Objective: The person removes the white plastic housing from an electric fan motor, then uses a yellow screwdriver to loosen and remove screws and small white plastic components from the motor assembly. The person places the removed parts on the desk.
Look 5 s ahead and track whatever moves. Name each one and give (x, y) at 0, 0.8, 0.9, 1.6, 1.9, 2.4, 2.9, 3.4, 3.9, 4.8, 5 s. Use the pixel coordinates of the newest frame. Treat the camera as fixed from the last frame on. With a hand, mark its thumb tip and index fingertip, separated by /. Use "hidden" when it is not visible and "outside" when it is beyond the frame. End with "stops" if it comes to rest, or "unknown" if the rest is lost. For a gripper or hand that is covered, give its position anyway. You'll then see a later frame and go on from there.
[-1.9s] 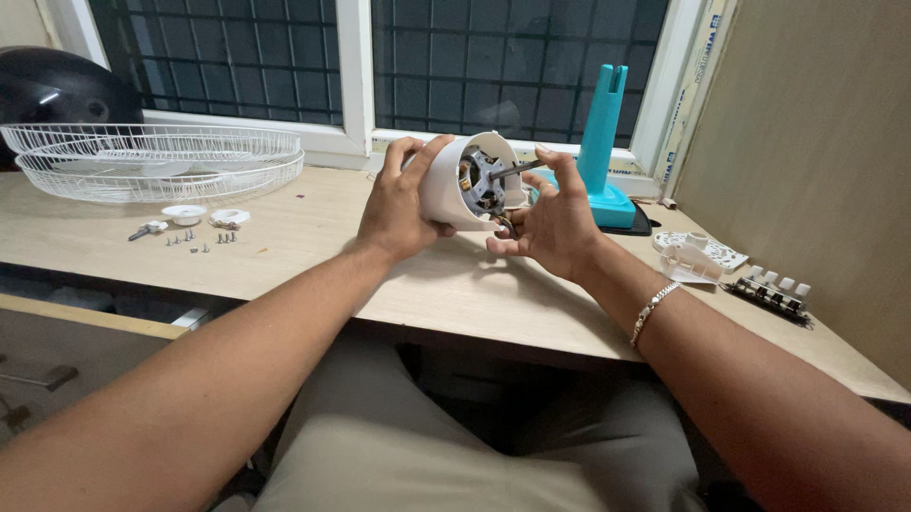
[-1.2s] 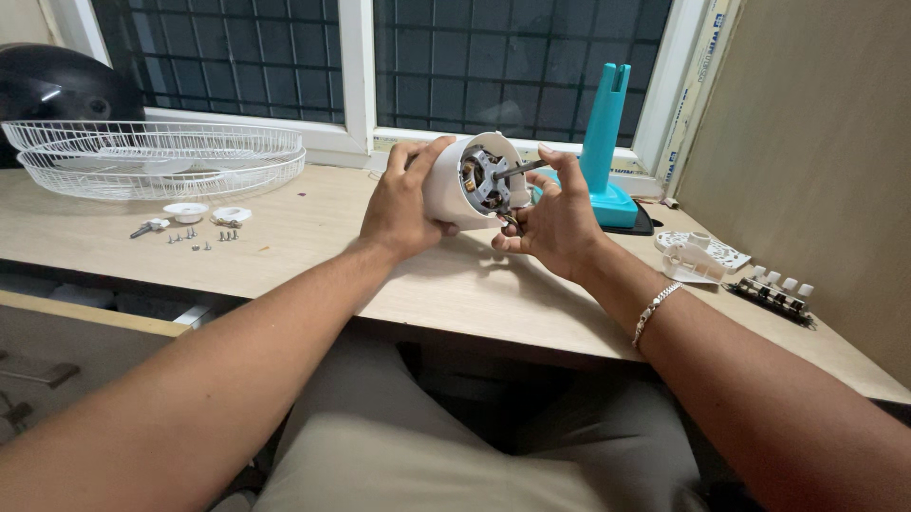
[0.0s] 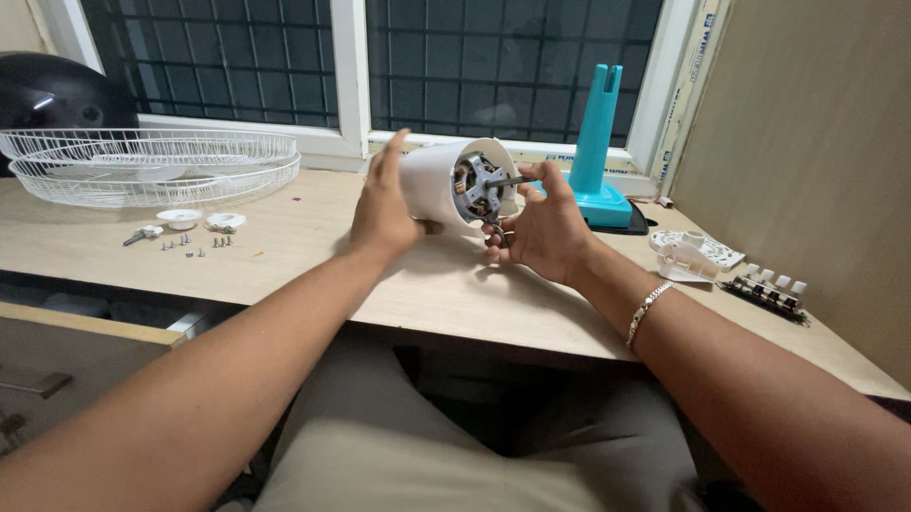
white plastic motor housing: (444, 183) (449, 190) (449, 191) (440, 179) (440, 178) (421, 177) (373, 156) (377, 146) (383, 142) (443, 130) (464, 122)
metal fan motor: (480, 186) (483, 193) (483, 193) (474, 189) (472, 190) (465, 184) (482, 169) (466, 202) (447, 217) stops
left hand: (434, 234)/(405, 136) (465, 205)/(406, 151) (468, 207)/(410, 147) (456, 193)/(416, 151) (456, 191)/(405, 144) (442, 180)/(393, 141) (368, 142)/(314, 151) (338, 136)/(349, 135) (348, 134)/(348, 139) (441, 166)/(381, 104) (448, 171)/(405, 109)
right hand: (522, 167)/(496, 176) (519, 172)/(493, 183) (519, 173)/(495, 185) (518, 164)/(487, 183) (512, 168)/(486, 184) (531, 150)/(487, 175) (561, 123)/(510, 161) (502, 175)/(492, 188) (442, 239)/(462, 192) (467, 194)/(509, 145) (486, 176)/(523, 130)

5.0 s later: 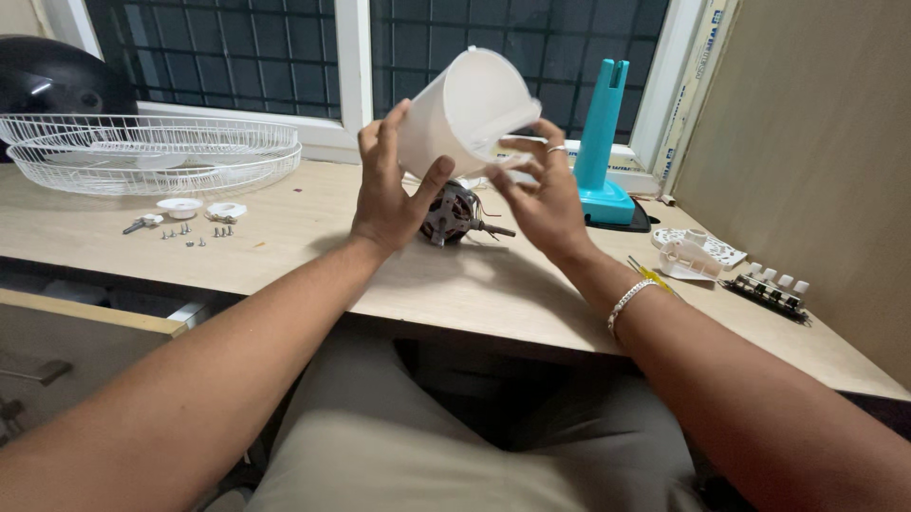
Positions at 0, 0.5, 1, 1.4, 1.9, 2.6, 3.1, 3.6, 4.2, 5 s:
white plastic motor housing: (464, 114) (519, 117) (542, 135) (530, 181) (523, 175) (508, 164) (519, 162) stops
left hand: (448, 164)/(404, 100) (476, 196)/(464, 135) (484, 199)/(482, 185) (377, 138)/(392, 165) (393, 157)/(406, 189) (396, 162)/(413, 194) (390, 161)/(406, 193) (378, 155)/(397, 189) (374, 155)/(396, 188) (405, 159)/(409, 192)
right hand: (487, 170)/(525, 123) (508, 158)/(565, 120) (518, 156)/(610, 124) (529, 174)/(586, 164) (541, 184)/(572, 184) (524, 199)/(530, 197) (527, 196)/(531, 199) (525, 192)/(527, 195) (525, 191)/(528, 195) (521, 198)/(526, 201)

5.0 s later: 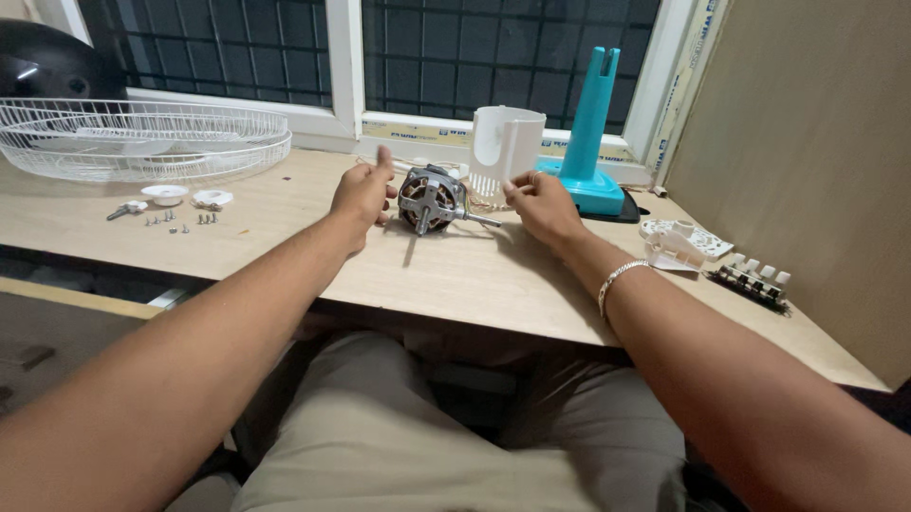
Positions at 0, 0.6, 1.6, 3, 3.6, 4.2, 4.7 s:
metal fan motor: (430, 199) (429, 199) (420, 202) (436, 207) (439, 205) (417, 199) (387, 214)
yellow screwdriver: hidden (639, 275) (509, 222) (508, 229) (511, 232) (507, 231) (492, 228)
left hand: (387, 148)/(393, 181) (431, 173)/(408, 165) (356, 133)/(367, 169) (423, 169)/(420, 170) (433, 177)/(422, 182) (417, 189)/(379, 188) (408, 203)/(398, 152)
right hand: (505, 187)/(511, 190) (597, 249)/(634, 254) (478, 225)/(488, 221) (480, 250)/(488, 238) (482, 245)/(494, 224) (478, 262)/(486, 231) (487, 253)/(478, 239)

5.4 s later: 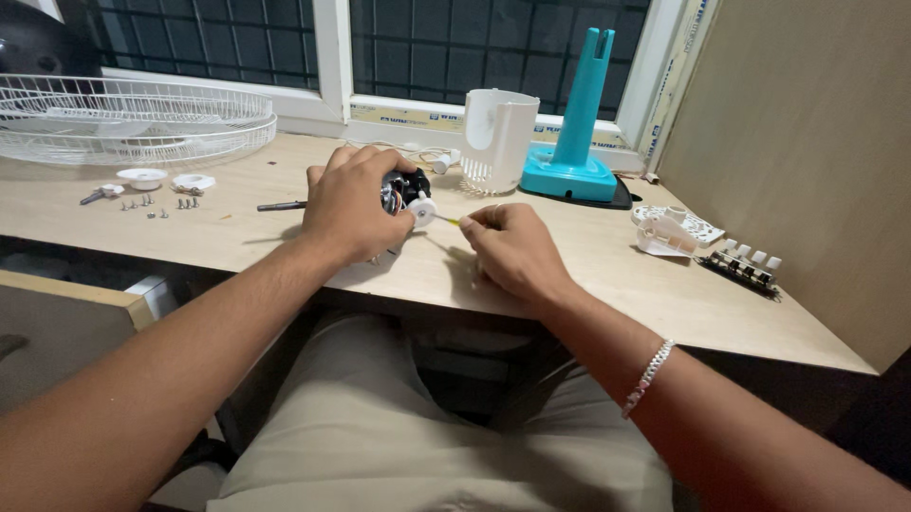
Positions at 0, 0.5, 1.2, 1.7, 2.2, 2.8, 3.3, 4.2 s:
right hand: (460, 220)/(464, 224) (459, 220)/(459, 231) (464, 220)/(459, 240) (478, 222)/(467, 236) (479, 220)/(469, 232) (469, 230)/(464, 228) (460, 235)/(454, 214) (453, 240)/(451, 214)

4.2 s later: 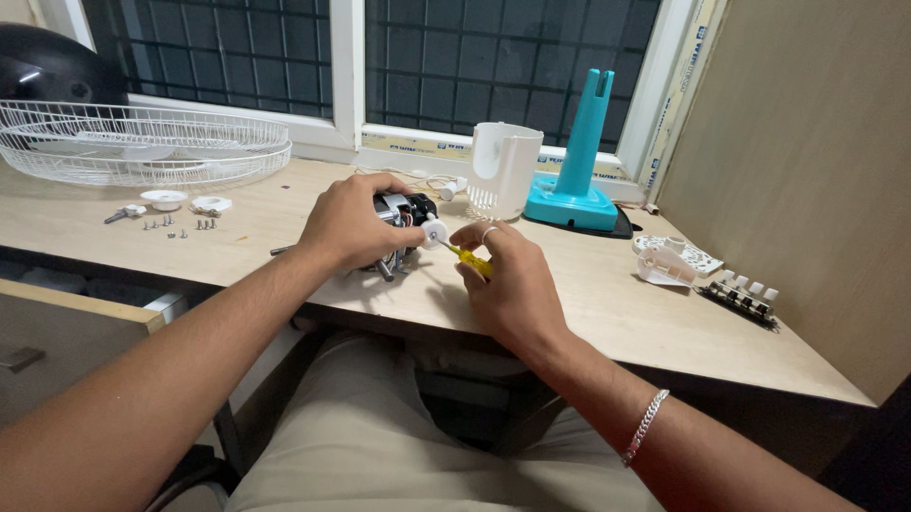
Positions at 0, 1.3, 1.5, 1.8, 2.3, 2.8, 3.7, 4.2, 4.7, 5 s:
yellow screwdriver: (471, 260) (471, 256) (470, 263) (469, 265) (463, 262) (483, 244) (483, 243) (480, 245) stops
right hand: (457, 267)/(455, 242) (453, 265)/(459, 246) (458, 274)/(442, 254) (459, 275)/(441, 253) (445, 270)/(437, 248) (457, 248)/(476, 243) (466, 236)/(474, 237) (464, 231)/(472, 237) (472, 248)/(478, 229) (469, 254)/(472, 229)

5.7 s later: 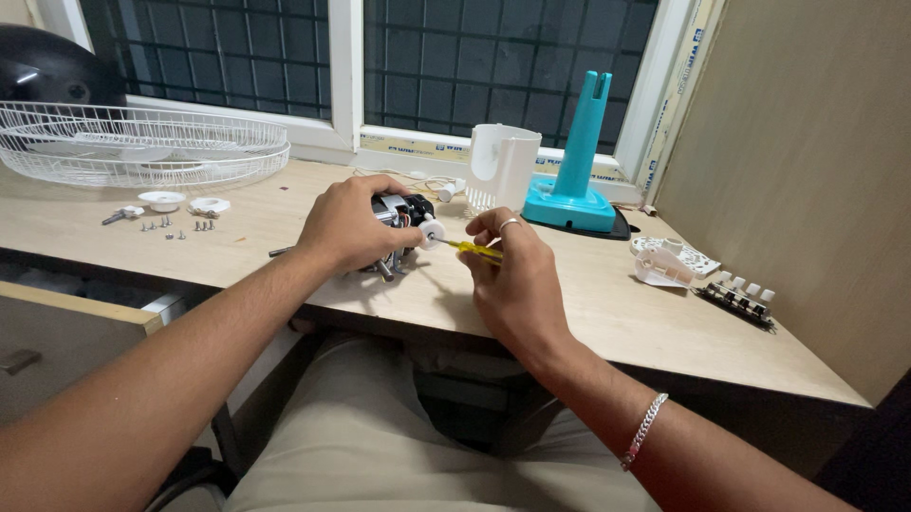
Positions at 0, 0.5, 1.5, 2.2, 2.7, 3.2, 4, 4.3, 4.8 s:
right hand: (461, 254)/(472, 234) (464, 250)/(464, 239) (456, 258)/(461, 233) (461, 257)/(454, 239) (461, 247)/(469, 242) (465, 265)/(457, 240) (460, 268)/(456, 249) (467, 266)/(451, 250) (455, 260)/(463, 240)

